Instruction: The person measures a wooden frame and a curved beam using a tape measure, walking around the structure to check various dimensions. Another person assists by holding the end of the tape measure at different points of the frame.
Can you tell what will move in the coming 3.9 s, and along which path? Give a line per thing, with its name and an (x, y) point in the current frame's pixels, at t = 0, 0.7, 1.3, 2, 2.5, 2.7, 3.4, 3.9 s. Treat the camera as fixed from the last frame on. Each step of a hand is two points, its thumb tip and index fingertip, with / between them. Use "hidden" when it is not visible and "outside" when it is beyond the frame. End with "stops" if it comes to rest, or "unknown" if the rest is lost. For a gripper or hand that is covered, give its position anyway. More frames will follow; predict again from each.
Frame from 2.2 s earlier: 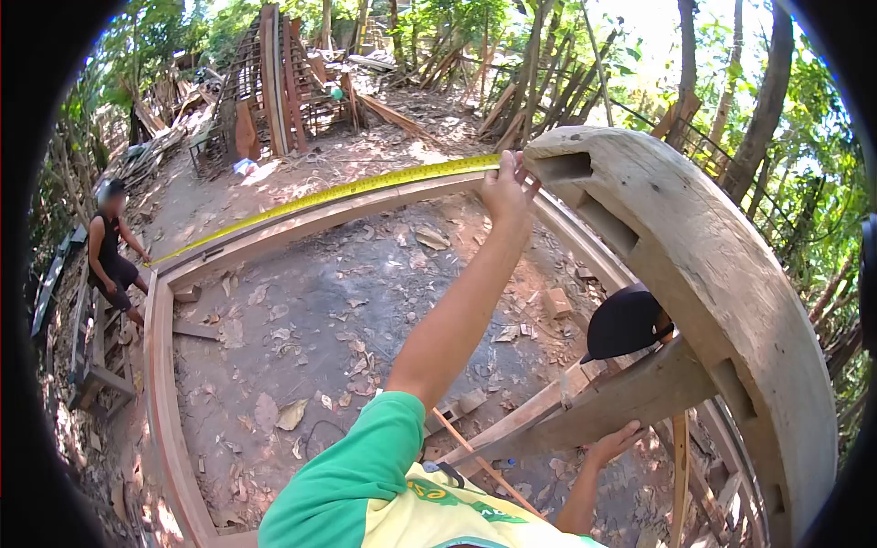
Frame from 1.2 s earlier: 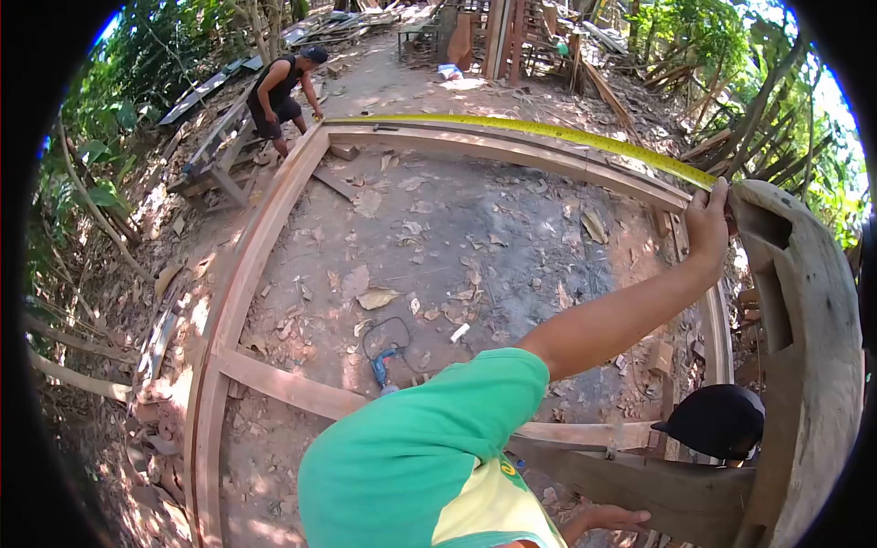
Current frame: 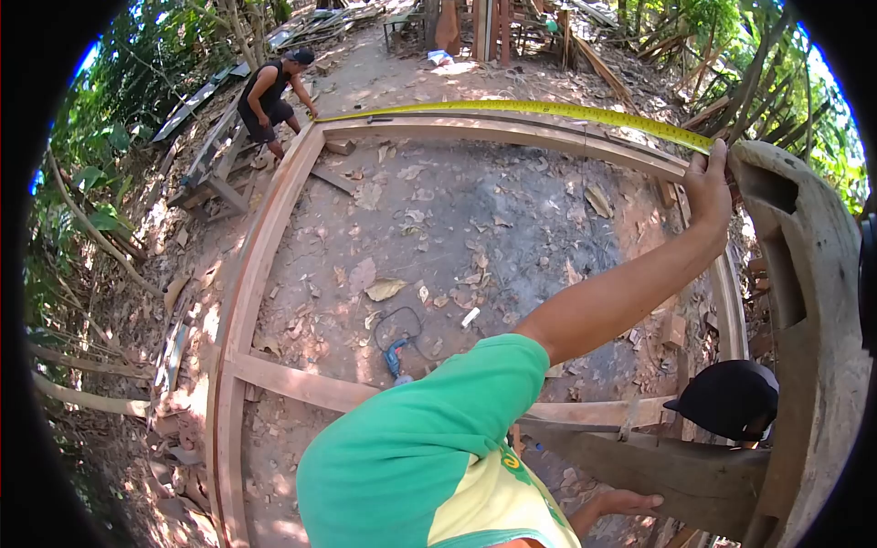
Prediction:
yellow tape measure: (555, 108) (560, 110) (567, 110) (562, 110) (560, 109) (557, 117) (553, 87) (550, 83)
left hand: (716, 144)/(724, 157) (715, 141)/(724, 162) (714, 142)/(725, 161) (714, 140)/(724, 164) (713, 141)/(723, 163) (715, 141)/(724, 164) (716, 138)/(724, 155) (688, 129)/(691, 138)

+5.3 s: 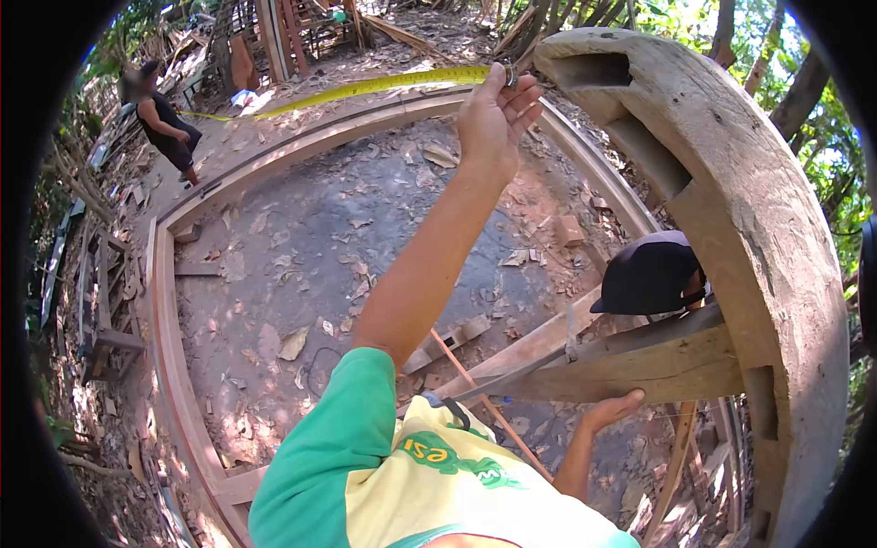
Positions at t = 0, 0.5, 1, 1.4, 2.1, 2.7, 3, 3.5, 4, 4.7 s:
yellow tape measure: (377, 85) (407, 109) (430, 130) (411, 134) (362, 149) (424, 119) (444, 108) (496, 90) (526, 109) (552, 73)
left hand: (495, 71)/(509, 78) (510, 79)/(526, 86) (505, 86)/(520, 96) (494, 97)/(512, 107) (439, 130)/(455, 139) (463, 144)/(476, 152) (455, 126)/(467, 133) (540, 113)/(547, 117) (554, 110)/(567, 111) (592, 63)/(603, 65)
right hand: (641, 394)/(646, 388) (641, 393)/(646, 386) (639, 393)/(640, 383) (616, 427)/(623, 421) (843, 311)/(848, 306) (844, 334)/(850, 331) (847, 347)/(854, 341) (843, 308)/(849, 302) (845, 320)/(850, 330) (840, 308)/(842, 313)

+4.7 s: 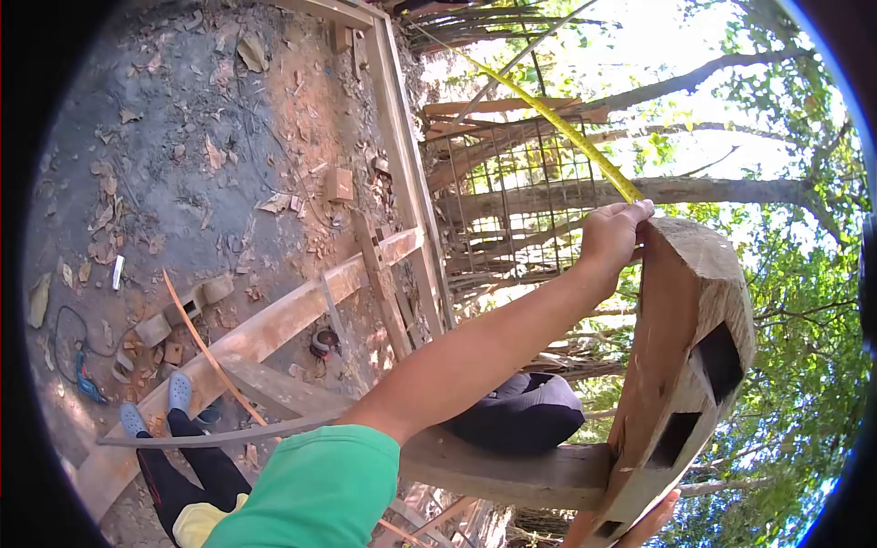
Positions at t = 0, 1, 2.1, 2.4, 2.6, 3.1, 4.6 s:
left hand: (649, 206)/(652, 217) (647, 210)/(648, 221) (650, 209)/(650, 219) (647, 207)/(649, 216) (645, 206)/(647, 215) (647, 208)/(650, 218) (625, 204)/(629, 211)

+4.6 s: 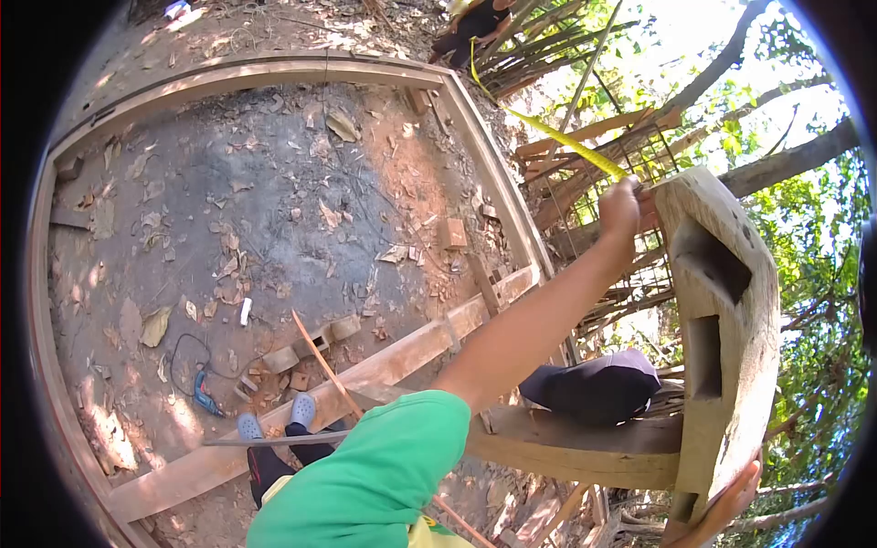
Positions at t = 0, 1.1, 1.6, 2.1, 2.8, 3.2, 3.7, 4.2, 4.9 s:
yellow tape measure: (569, 142) (392, 171) (392, 179) (373, 201) (352, 227) (354, 211) (246, 206) (198, 158) (200, 103)
left hand: (630, 175)/(641, 181) (313, 279)/(321, 284) (310, 286)/(319, 291) unknown

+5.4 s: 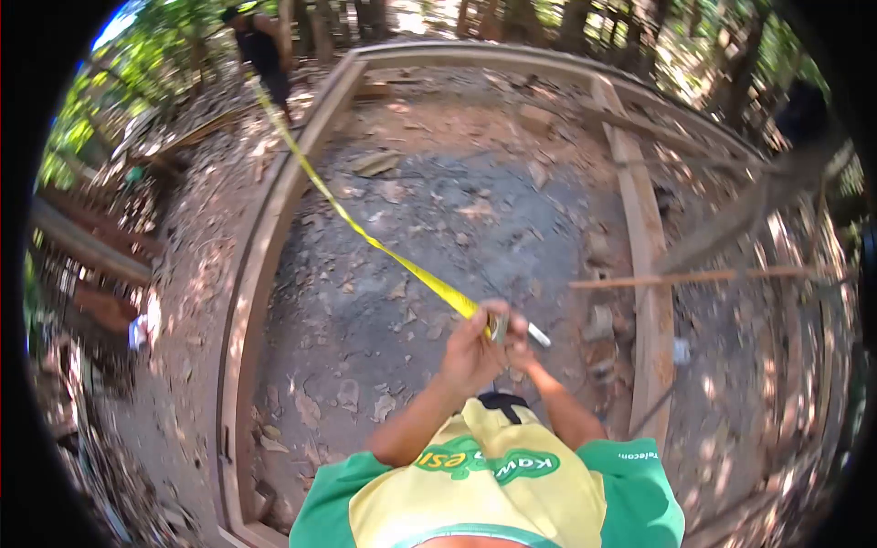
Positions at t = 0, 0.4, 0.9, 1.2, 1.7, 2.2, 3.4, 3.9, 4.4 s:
yellow tape measure: (397, 258) (518, 289) (726, 308) (751, 456) hidden hidden hidden hidden hidden
left hand: (474, 313)/(502, 308) (627, 192)/(658, 181) unknown
right hand: (502, 346)/(505, 350) (561, 490)/(556, 493) (519, 521)/(511, 521) (569, 547)/(564, 545) outside (646, 544)/(642, 542) (776, 439)/(774, 441) (804, 431)/(801, 430) unknown

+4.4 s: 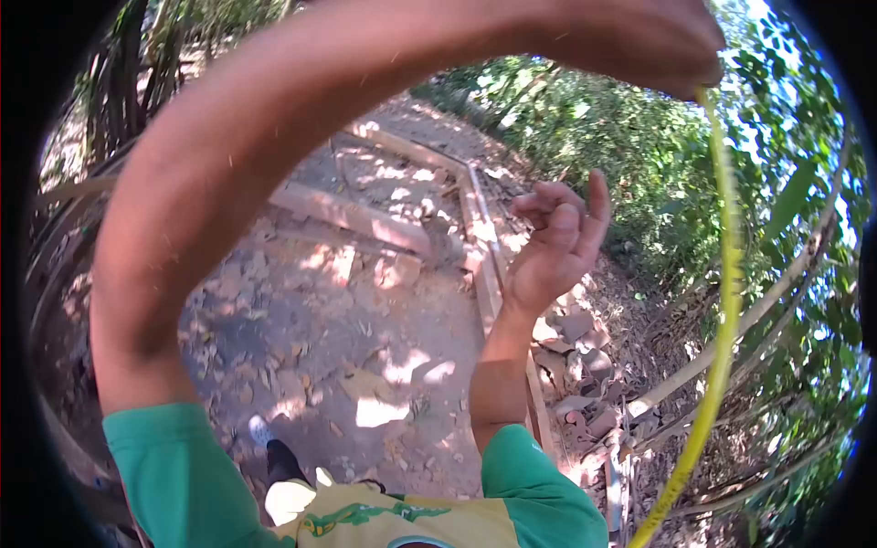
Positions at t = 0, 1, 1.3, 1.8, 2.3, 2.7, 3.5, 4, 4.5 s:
yellow tape measure: (728, 329) (363, 110) (362, 99) (401, 91) (401, 99) (385, 92) (388, 82) (394, 91) (410, 103)
left hand: (672, 114)/(686, 79) (209, 291)/(208, 289) (199, 376)/(197, 378) (228, 212)/(229, 219) (244, 221)/(243, 227) (267, 191)/(266, 193) (275, 183)/(273, 186) (297, 164)/(295, 168) (303, 164)/(301, 169)
right hand: (572, 208)/(594, 176) (380, 57)/(372, 63) (369, 56)/(365, 63) (409, 67)/(405, 70) (418, 67)/(416, 68) (404, 65)/(399, 65) (395, 55)/(393, 55) (392, 55)/(389, 54) (434, 71)/(432, 70)

